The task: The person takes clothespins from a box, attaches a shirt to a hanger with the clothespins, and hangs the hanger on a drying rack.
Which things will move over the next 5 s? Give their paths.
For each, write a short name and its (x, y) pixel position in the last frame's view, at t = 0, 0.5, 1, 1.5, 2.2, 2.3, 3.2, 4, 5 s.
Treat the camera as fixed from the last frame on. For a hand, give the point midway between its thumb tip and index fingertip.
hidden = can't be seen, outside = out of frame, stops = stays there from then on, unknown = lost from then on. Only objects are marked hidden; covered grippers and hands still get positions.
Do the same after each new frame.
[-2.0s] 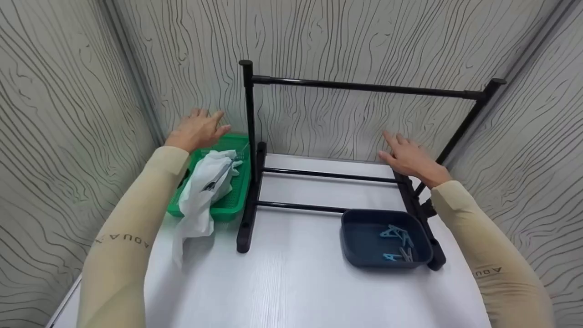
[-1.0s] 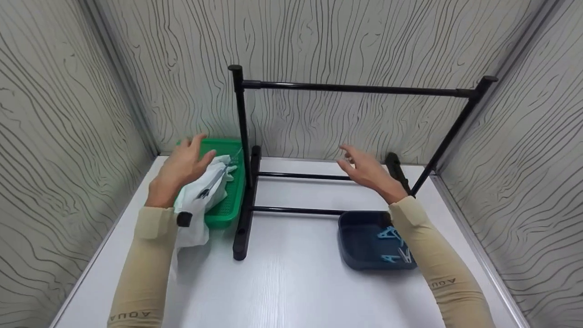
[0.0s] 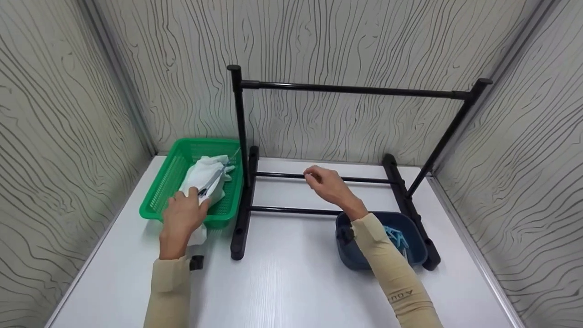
white shirt: (204, 184) (199, 187) (200, 188) (199, 191) (195, 198) (194, 199) (192, 199) (191, 196) (200, 200)
blue wire hanger: (221, 170) (219, 172) (215, 169) (206, 166) (200, 172) (204, 175) (220, 182) (223, 182) (236, 180)
light blue clothespin: (386, 259) (386, 259) (386, 259) (386, 259) (386, 259) (386, 259) (386, 259) (384, 258) (387, 245)
left hand: (209, 204) (209, 212) (203, 216) (192, 219) (181, 227) (180, 228) (185, 235) (184, 235) (196, 233)
right hand: (312, 184) (326, 201) (343, 210) (356, 219) (375, 225) (378, 228) (394, 255) (396, 265) (400, 255)

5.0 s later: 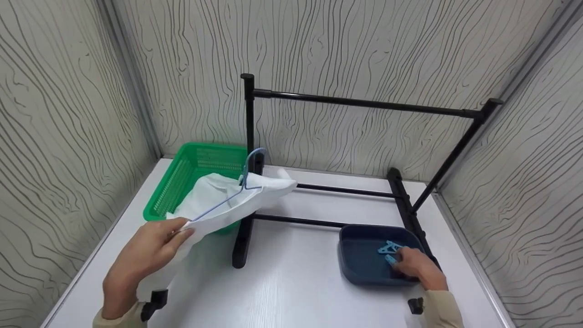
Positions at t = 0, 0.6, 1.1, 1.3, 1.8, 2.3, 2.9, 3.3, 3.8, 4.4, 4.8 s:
white shirt: (217, 209) (227, 210) (231, 211) (232, 212) (238, 211) (247, 214) (256, 217) (263, 218) (269, 219) stops
blue wire hanger: (244, 188) (254, 189) (258, 189) (261, 190) (266, 188) (274, 187) (284, 191) (289, 191) (296, 192) (302, 193) (303, 194)
light blue clothespin: (391, 261) (393, 242) (393, 229) (392, 227) (392, 220) (389, 214) (383, 207) (379, 201) (368, 196) (364, 200) (361, 203)
left hand: (201, 239) (211, 241) (215, 241) (216, 242) (216, 240) (225, 238) (230, 241) (237, 241) (242, 241) (251, 240) (251, 240)
right hand: (404, 272) (405, 252) (403, 237) (403, 235) (404, 227) (400, 223) (396, 215) (390, 209) (381, 204) (378, 210) (376, 212)

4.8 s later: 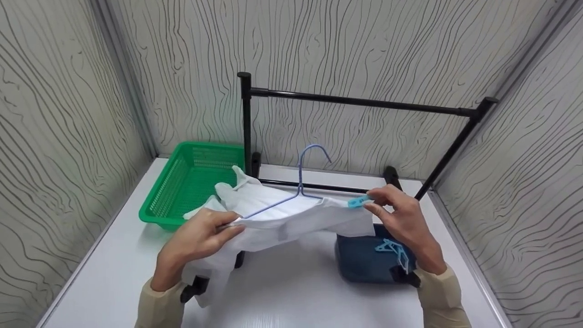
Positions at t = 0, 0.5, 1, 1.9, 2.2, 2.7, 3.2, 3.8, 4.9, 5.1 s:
blue wire hanger: (301, 193) (303, 194) (306, 195) (310, 194) (310, 194) (309, 188) (308, 185) (310, 186) stops
left hand: (249, 240) (254, 238) (255, 239) (259, 238) (260, 239) (259, 238) (257, 235) stops

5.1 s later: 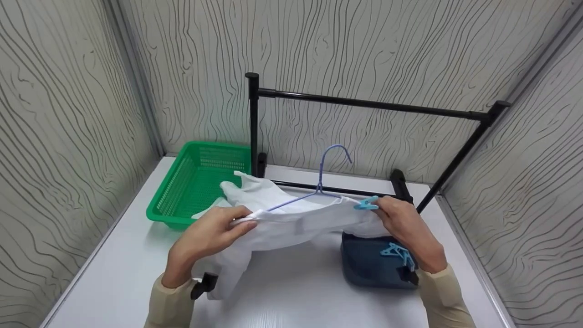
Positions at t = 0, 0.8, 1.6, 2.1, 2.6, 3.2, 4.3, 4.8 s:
blue wire hanger: (320, 190) (325, 187) (331, 177) (328, 175) (324, 179) (315, 175) (315, 183) (315, 182)
light blue clothespin: (367, 204) (370, 203) (371, 198) (369, 198) (359, 205) (352, 198) (353, 208) (352, 207)
left hand: (262, 233) (246, 232) (243, 221) (240, 215) (236, 213) (227, 211) (225, 217) (225, 215)
right hand: (376, 217) (381, 217) (382, 215) (381, 213) (396, 219) (396, 231) (398, 255) (399, 257)

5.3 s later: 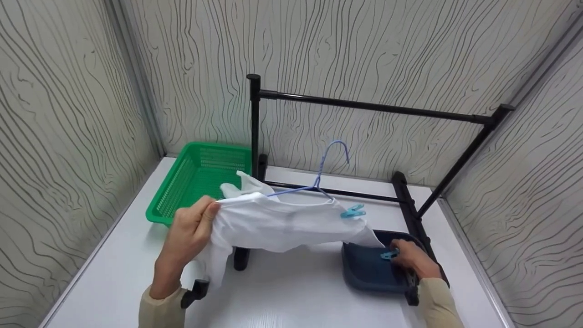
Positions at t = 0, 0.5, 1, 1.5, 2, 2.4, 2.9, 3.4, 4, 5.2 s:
light blue clothespin: (389, 255) (388, 257) (389, 254) (391, 247) (395, 237) (398, 225) (399, 213) (393, 205) (386, 202) (343, 195)
right hand: (399, 264) (398, 267) (399, 264) (402, 260) (404, 246) (407, 234) (409, 222) (403, 216) (397, 213) (356, 207)

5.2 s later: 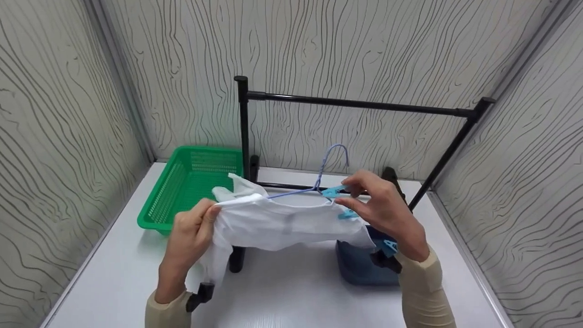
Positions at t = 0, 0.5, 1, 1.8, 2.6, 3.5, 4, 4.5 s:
white shirt: (276, 224) (277, 223) (276, 223) (272, 226) (270, 229) stops
blue wire hanger: (316, 188) (322, 182) (326, 169) (335, 171) (337, 184) (339, 191) (340, 191) (339, 185)
light blue clothespin: (334, 192) (320, 189) (307, 191) (286, 197) (270, 203) stops
left hand: (229, 218) (233, 216) (235, 216) (240, 221) (246, 222) (252, 223) stops
right hand: (348, 204) (336, 203) (325, 206) (308, 212) (288, 216) (279, 220) (276, 217) (294, 212)

